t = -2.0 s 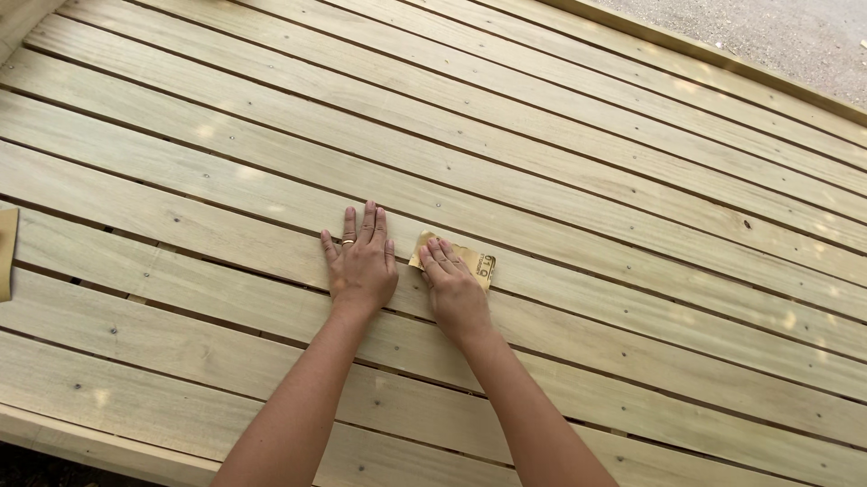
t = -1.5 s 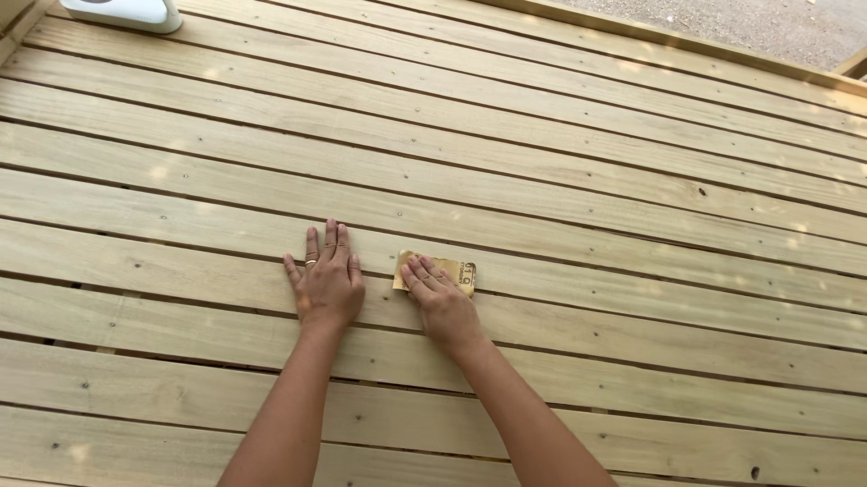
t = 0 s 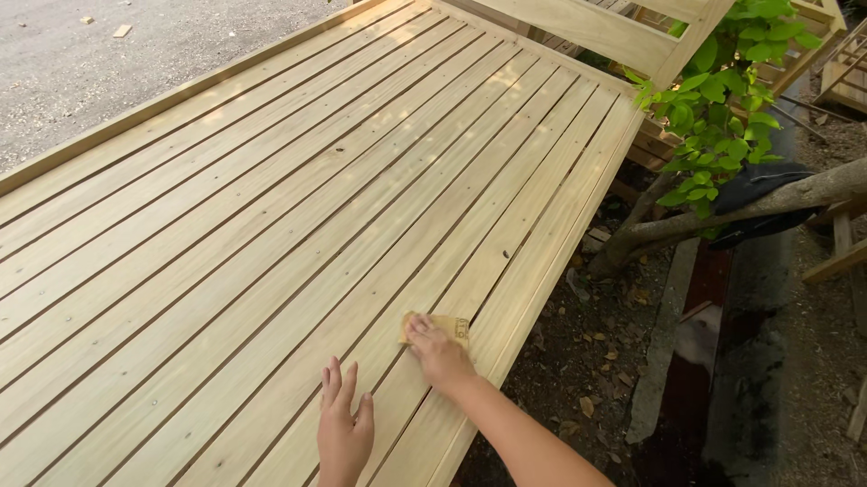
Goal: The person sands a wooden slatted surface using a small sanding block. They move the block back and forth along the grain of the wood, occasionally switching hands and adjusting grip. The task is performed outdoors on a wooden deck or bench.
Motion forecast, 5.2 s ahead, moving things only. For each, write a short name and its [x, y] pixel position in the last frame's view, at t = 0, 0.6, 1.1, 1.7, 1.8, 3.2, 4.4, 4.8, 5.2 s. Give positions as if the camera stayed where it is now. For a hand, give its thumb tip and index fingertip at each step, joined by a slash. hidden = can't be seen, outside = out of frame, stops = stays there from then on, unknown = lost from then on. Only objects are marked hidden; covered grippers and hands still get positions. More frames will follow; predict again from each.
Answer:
small folded sandpaper, yellow back and black grit: [436, 330] [438, 331] [495, 271] [551, 180] [563, 164] [590, 165] [539, 235] [579, 170] [581, 145]
left hand: [366, 395]/[350, 362] [434, 319]/[437, 332] [512, 284]/[503, 257] [567, 190]/[557, 173] [578, 171]/[569, 155] [605, 170]/[596, 164] [558, 231]/[532, 229] [599, 167]/[577, 163] [571, 163]/[566, 155]
right hand: [412, 344]/[406, 324] [463, 310]/[452, 316] [592, 251]/[580, 250] [609, 177]/[607, 169] [611, 162]/[611, 152] [630, 120]/[622, 117] [574, 153]/[569, 156] [574, 126]/[565, 129] [605, 134]/[577, 137]

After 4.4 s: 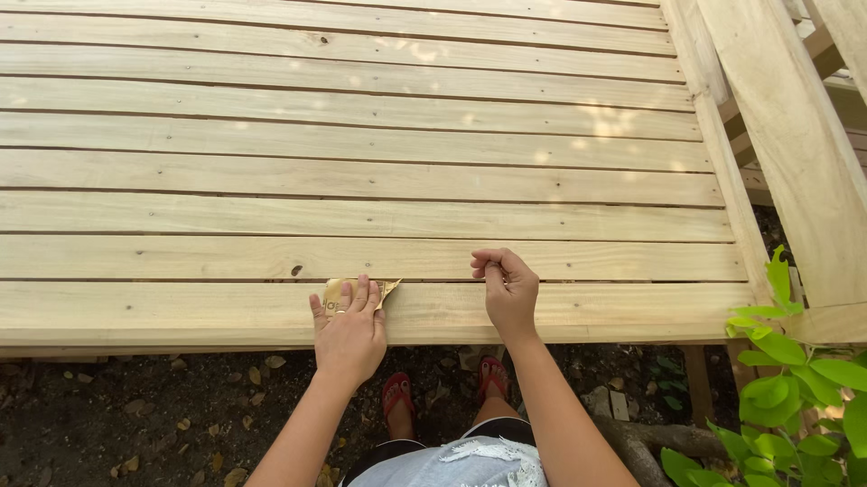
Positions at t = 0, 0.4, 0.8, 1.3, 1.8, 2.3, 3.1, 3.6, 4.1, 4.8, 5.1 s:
small folded sandpaper, yellow back and black grit: [358, 294] [511, 291] [514, 261] [507, 306] [491, 306] [454, 295] [464, 298] [357, 291] [474, 267] [486, 263] [491, 259]
left hand: [377, 313]/[370, 282] [534, 314]/[527, 283] [480, 266]/[491, 254] [374, 295]/[331, 290] [377, 302]/[343, 293] [371, 305]/[350, 295] [360, 310]/[312, 316] [345, 317]/[307, 350] [348, 317]/[309, 349] [354, 315]/[299, 348] [398, 298]/[348, 309]
right hand: [490, 258]/[475, 255] [559, 238]/[547, 230] [545, 278]/[516, 246] [532, 315]/[491, 314] [499, 309]/[481, 303] [470, 321]/[444, 298] [486, 290]/[453, 295] [368, 311]/[338, 296] [476, 269]/[460, 240] [498, 267]/[489, 247] [518, 256]/[495, 251]

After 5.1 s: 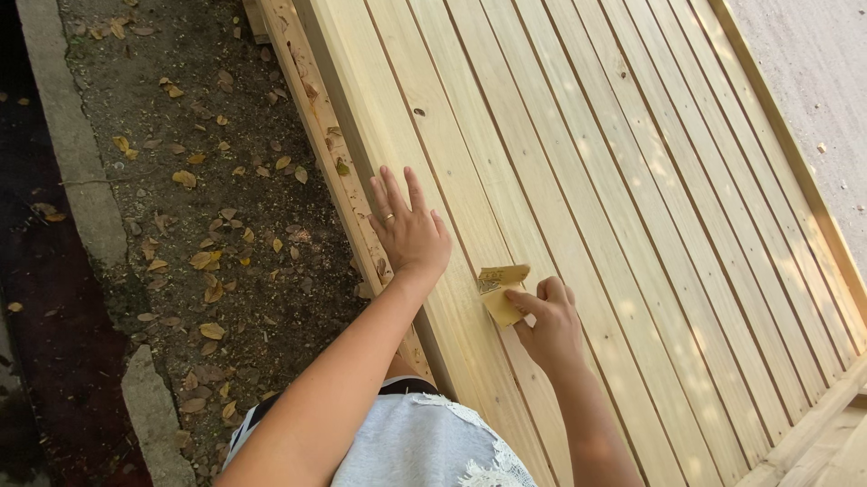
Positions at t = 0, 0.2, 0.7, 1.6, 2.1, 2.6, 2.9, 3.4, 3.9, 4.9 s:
small folded sandpaper, yellow back and black grit: [504, 292] [491, 289] [455, 222] [430, 214] [443, 249] [453, 244] [470, 271] [494, 344] [505, 344] [511, 303]
left hand: [431, 212]/[404, 165] [428, 210]/[405, 163] [400, 181]/[357, 153] [378, 170]/[352, 153] [380, 156]/[353, 141] [384, 167]/[356, 149] [385, 164]/[351, 146] [419, 226]/[372, 201] [482, 304]/[487, 264] [469, 282]/[485, 241]
right hand: [519, 319]/[515, 292] [479, 300]/[493, 291] [430, 242]/[438, 205] [424, 241]/[405, 205] [437, 278]/[418, 241] [445, 269]/[435, 232] [463, 296]/[459, 260] [484, 366]/[477, 330] [493, 368]/[481, 335] [492, 329]/[496, 299]

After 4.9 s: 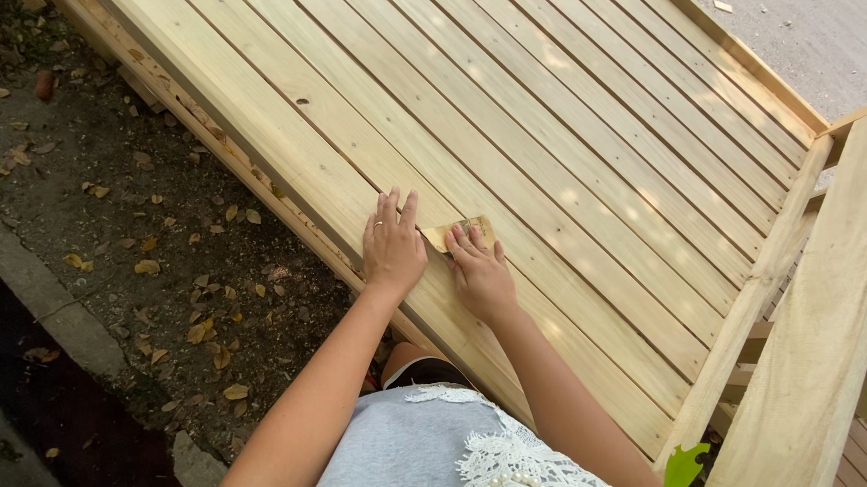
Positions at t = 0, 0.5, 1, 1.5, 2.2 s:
small folded sandpaper, yellow back and black grit: [459, 237] [459, 251] [452, 232] [438, 218] [439, 230]
left hand: [413, 235]/[410, 192] [402, 201]/[390, 168] [402, 196]/[390, 174] [401, 192]/[388, 195] [402, 199]/[395, 204]
right hand: [452, 267]/[445, 239] [448, 275]/[443, 245] [440, 250]/[433, 221] [431, 240]/[421, 214] [427, 250]/[419, 223]

